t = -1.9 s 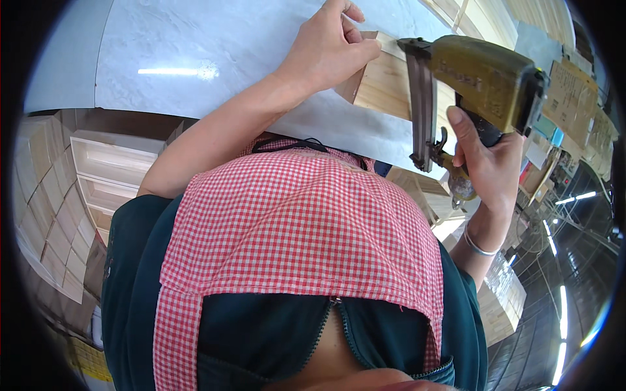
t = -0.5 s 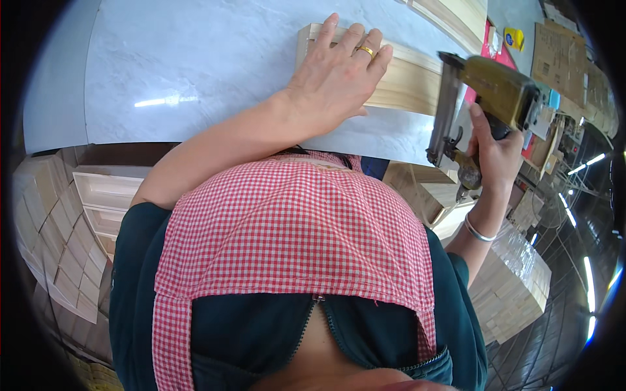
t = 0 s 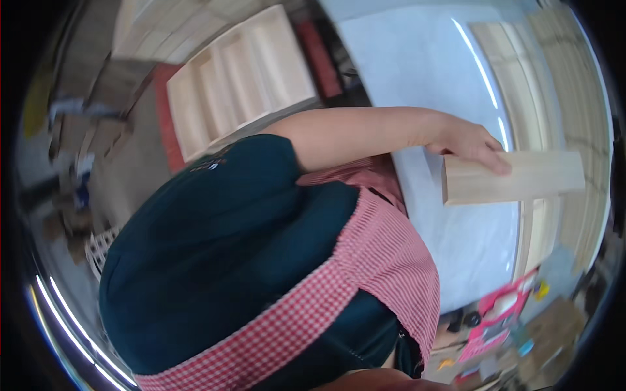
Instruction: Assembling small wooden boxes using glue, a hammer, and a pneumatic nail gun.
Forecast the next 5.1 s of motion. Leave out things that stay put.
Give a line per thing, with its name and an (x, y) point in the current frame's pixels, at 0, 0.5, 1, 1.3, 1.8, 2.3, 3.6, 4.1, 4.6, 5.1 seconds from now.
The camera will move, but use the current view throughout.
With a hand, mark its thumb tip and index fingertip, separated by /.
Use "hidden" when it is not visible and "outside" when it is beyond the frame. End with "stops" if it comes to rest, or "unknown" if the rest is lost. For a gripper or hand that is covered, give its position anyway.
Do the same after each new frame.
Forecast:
wooden box with bottom panel: (514, 177) (424, 97) (282, 68) (271, 72) (263, 69) (281, 60) hidden hidden hidden hidden
bundle of thin wooden slats: hidden hidden hidden hidden hidden hidden hidden (325, 335) (326, 337) outside
left hand: (489, 184)/(491, 166) (388, 124)/(397, 84) (273, 71)/(270, 52) (262, 85)/(263, 64) (258, 95)/(256, 74) (265, 86)/(265, 73) (477, 218)/(480, 210) (481, 152)/(486, 138) (474, 155)/(485, 147) (454, 192)/(468, 191)
right hand: (453, 321)/(461, 326) (490, 290)/(491, 295) (483, 301)/(486, 304) (481, 296)/(484, 299) (486, 285)/(492, 287) (481, 285)/(488, 287) (323, 330)/(323, 330) (326, 312)/(318, 310) (324, 310)/(317, 310) (344, 378)/(332, 382)

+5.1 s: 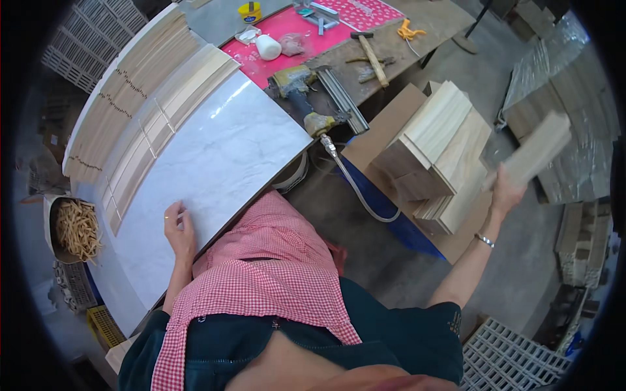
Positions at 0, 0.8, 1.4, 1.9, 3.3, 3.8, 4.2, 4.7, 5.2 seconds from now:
bundle of thin wooden slats: (533, 153) (375, 36) (383, 40) (386, 38) (381, 42) stops
foldable grooved wooden frame strip: (161, 143) (161, 143) (161, 143) (161, 143) (163, 152) (162, 168) (163, 161) (182, 183) (184, 179)
left hand: (187, 215)/(182, 203) (213, 217)/(207, 201) unknown
right hand: (500, 166)/(516, 175) (370, 58)/(388, 61) (389, 62)/(405, 57) (381, 54)/(397, 60) (214, 102)/(207, 92) (230, 102)/(225, 98) (226, 97)/(223, 91) (193, 177)/(186, 174) (186, 209)/(186, 196)

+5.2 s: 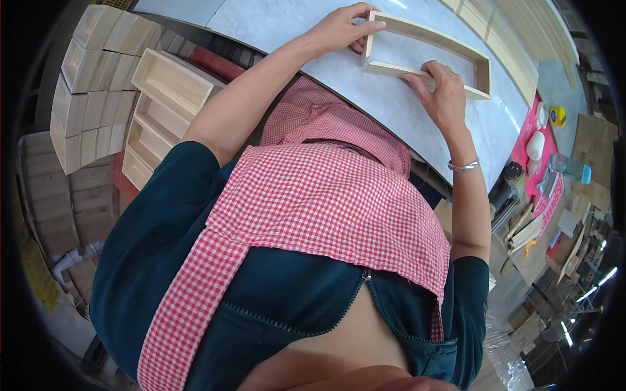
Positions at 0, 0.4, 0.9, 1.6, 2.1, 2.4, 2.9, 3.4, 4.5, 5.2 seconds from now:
pneumatic nail gun: (508, 191) (508, 191) (508, 191) (508, 191) (508, 191) (508, 191) (508, 191) (505, 186) (464, 151) (542, 177)
foldable grooved wooden frame strip: (426, 59) (427, 57) (432, 56) (433, 55) (442, 44) (443, 0) outside (434, 0) (459, 66) (464, 36)
left hand: (384, 34)/(380, 23) (371, 70)/(380, 19) (368, 69)/(384, 19) (373, 70)/(384, 19) (380, 50)/(378, 17) (362, 4)/(382, 22) (359, 4)/(385, 32) (360, 13)/(378, 34) (412, 86)/(400, 34) (432, 45)/(423, 14)
right hand: (406, 77)/(422, 77) (407, 74)/(424, 74) (367, 63)/(386, 55) (378, 71)/(371, 64) (431, 61)/(444, 44) (476, 89)/(488, 80) (489, 132)/(504, 126) (494, 190)/(505, 195) (425, 171)/(431, 152) (521, 194)/(538, 181)

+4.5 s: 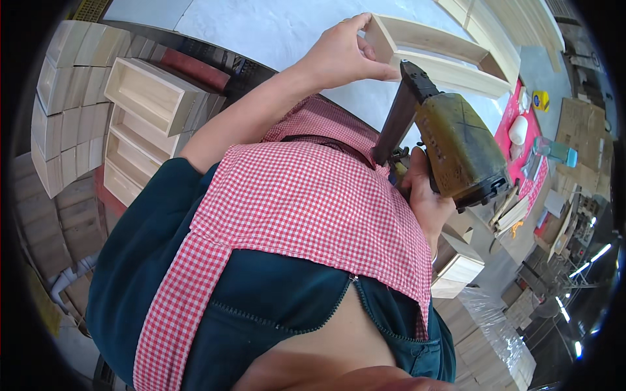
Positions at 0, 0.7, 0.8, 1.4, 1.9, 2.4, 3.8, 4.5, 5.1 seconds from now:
pneumatic nail gun: (445, 142) (527, 166) (562, 154) (607, 134) (607, 134) (607, 132) (608, 122) (613, 150) (501, 167)
foldable grooved wooden frame strip: (438, 56) (442, 26) (448, 18) (492, 43) (489, 44) (490, 46) (487, 55) (494, 56) (404, 11)
left hand: (389, 77)/(375, 24) (409, 35)/(399, 2) (379, 0)/outside (519, 50)/(516, 21) (516, 52)/(514, 18) (519, 54)/(516, 19) (511, 71)/(528, 55) (511, 65)/(534, 44) outside
right hand: (405, 163)/(411, 143) (505, 183)/(523, 170) (542, 175)/(564, 161) (595, 142)/(598, 139) (594, 139)/(597, 129) (595, 133)/(595, 124) (590, 123)/(590, 119) (596, 150)/(598, 144) (492, 181)/(507, 173)

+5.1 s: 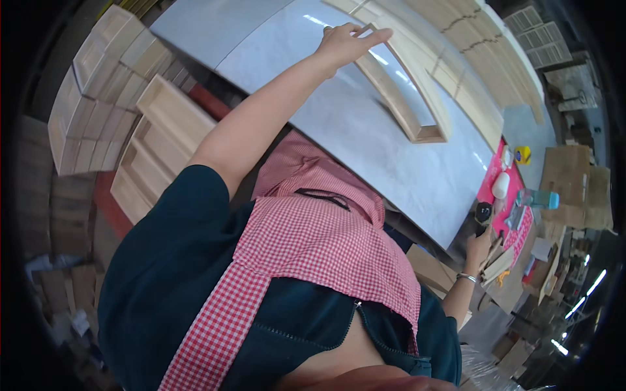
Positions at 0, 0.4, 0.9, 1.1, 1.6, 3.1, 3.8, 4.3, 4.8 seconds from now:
foldable grooved wooden frame strip: (403, 86) (384, 87) (383, 98) (381, 96) (390, 96) (374, 112) (370, 91) (376, 99) (375, 106)
white glue bottle with red nozzle: (501, 185) (501, 185) (501, 185) (501, 185) (501, 183) (508, 153) (388, 114) (376, 102) (381, 77)
left hand: (386, 44)/(362, 33) (339, 67)/(322, 71) (333, 67)/(326, 71) (323, 67)/(319, 70) (353, 102)/(366, 87) (382, 92)/(391, 82) (372, 154)/(384, 139) stops
right hand: (476, 232)/(489, 224) (474, 204)/(481, 200) (434, 139)/(433, 135) (485, 152)/(493, 156) (494, 180)/(500, 192) (509, 158)/(515, 162) (392, 118)/(412, 105) (372, 108)/(397, 91) (376, 81)/(403, 72)

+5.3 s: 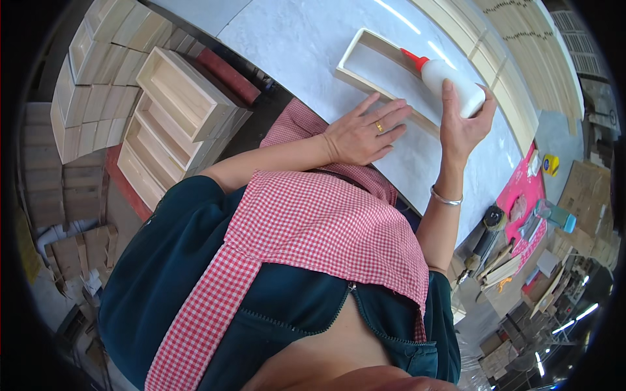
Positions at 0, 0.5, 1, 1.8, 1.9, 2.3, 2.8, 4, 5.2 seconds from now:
foldable grooved wooden frame strip: (399, 84) (405, 88) (408, 87) (406, 88) (406, 86) (408, 81) (406, 84) (408, 86) (383, 68)
white glue bottle with red nozzle: (450, 85) (487, 129) (499, 149) (488, 186) (487, 177) (407, 102) (435, 123) (507, 184) (524, 192)
left hand: (390, 146)/(403, 128) (386, 146)/(398, 126) (385, 143)/(398, 126) (385, 142)/(396, 126) (386, 141)/(396, 124) (390, 143)/(398, 127) (388, 143)/(399, 128) (375, 141)/(388, 128) (366, 78)/(374, 72)
right hand: (445, 83)/(474, 86) (487, 126)/(507, 135) (500, 146)/(516, 158) (492, 184)/(506, 191) (488, 176)/(500, 181) (407, 104)/(436, 98) (433, 123)/(461, 122) (507, 187)/(513, 200) (380, 318)/(367, 325)

